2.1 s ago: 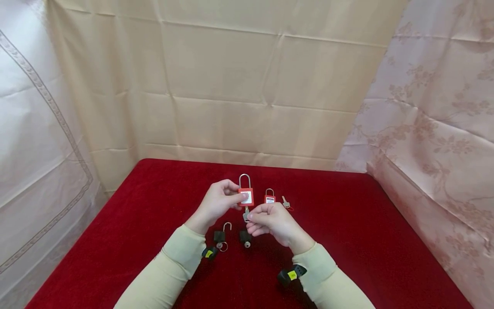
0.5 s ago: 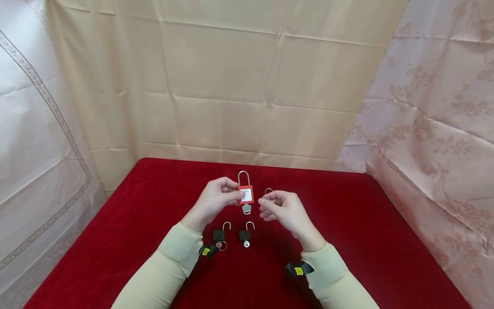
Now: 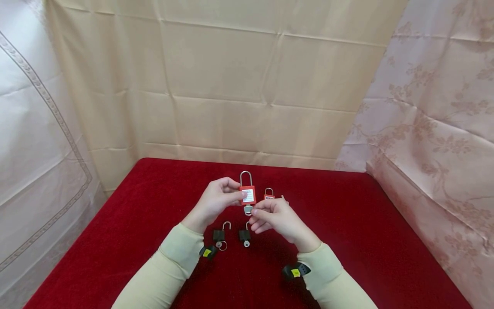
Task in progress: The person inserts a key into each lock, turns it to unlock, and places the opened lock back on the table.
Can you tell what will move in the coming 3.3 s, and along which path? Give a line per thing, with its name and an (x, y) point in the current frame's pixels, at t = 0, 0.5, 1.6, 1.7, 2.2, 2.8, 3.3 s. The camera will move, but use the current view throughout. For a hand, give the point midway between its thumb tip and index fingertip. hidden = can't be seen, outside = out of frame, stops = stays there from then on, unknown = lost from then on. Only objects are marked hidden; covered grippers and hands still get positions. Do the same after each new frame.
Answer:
right hand: (251, 215) (252, 215) (252, 211) (252, 211) (252, 212) (255, 204) (267, 194)

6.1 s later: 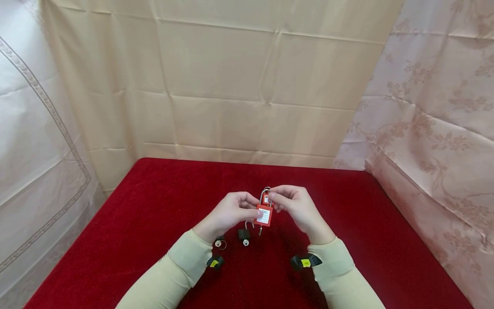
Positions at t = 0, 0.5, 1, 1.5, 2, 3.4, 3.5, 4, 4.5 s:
large red padlock with white label: (263, 214) (264, 214) (264, 215) (266, 219) (266, 219) (261, 215) (261, 214) (261, 214) (255, 205)
silver key: (260, 231) (260, 232) (261, 233) (263, 236) (262, 236) (257, 231) (257, 229) (257, 229) (253, 221)
left hand: (262, 210) (262, 210) (263, 211) (265, 214) (265, 214) (261, 210) (260, 209) (260, 209) (253, 200)
right hand: (270, 195) (270, 195) (271, 195) (276, 192) (276, 192) (277, 192) (277, 193) (278, 193) (281, 184)

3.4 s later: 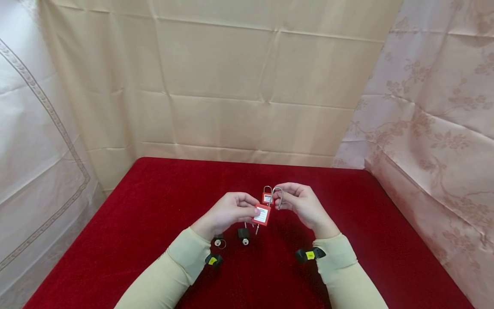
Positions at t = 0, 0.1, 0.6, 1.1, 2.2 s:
large red padlock with white label: (261, 214) (260, 213) (260, 213) (255, 204) (228, 194)
silver key: (257, 230) (256, 228) (256, 228) (252, 220) (228, 207)
left hand: (260, 209) (259, 208) (259, 208) (253, 199) (226, 190)
right hand: (276, 192) (277, 192) (277, 192) (280, 183) (252, 188)

